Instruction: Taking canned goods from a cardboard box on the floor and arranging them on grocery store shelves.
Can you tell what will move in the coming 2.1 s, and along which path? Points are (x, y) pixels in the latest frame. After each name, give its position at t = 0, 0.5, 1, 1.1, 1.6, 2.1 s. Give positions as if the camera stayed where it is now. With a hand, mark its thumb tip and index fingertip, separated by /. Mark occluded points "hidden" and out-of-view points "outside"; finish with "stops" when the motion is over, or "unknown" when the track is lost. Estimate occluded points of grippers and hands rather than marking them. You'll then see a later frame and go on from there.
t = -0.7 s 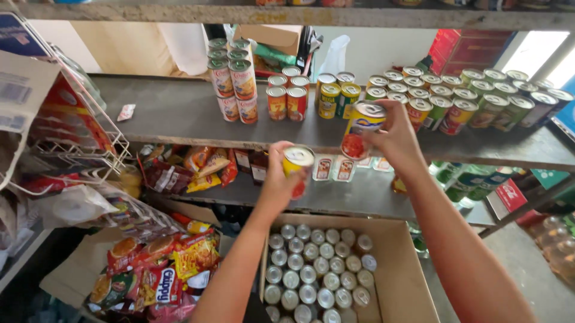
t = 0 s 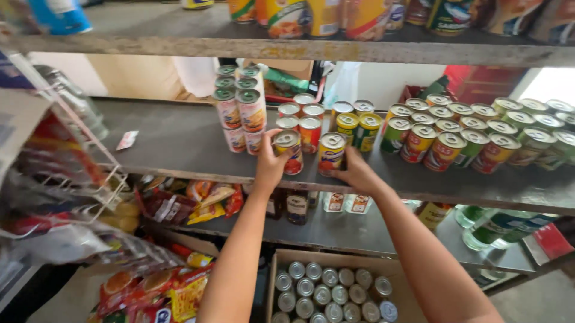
yellow Argentina can: (288, 152) (295, 153) (297, 127) (314, 118) (334, 122) (332, 122)
left hand: (294, 148)/(280, 132) (301, 171)/(287, 152) (316, 145)/(299, 130) (331, 137)/(316, 121) (340, 146)/(325, 121) (337, 147)/(323, 123)

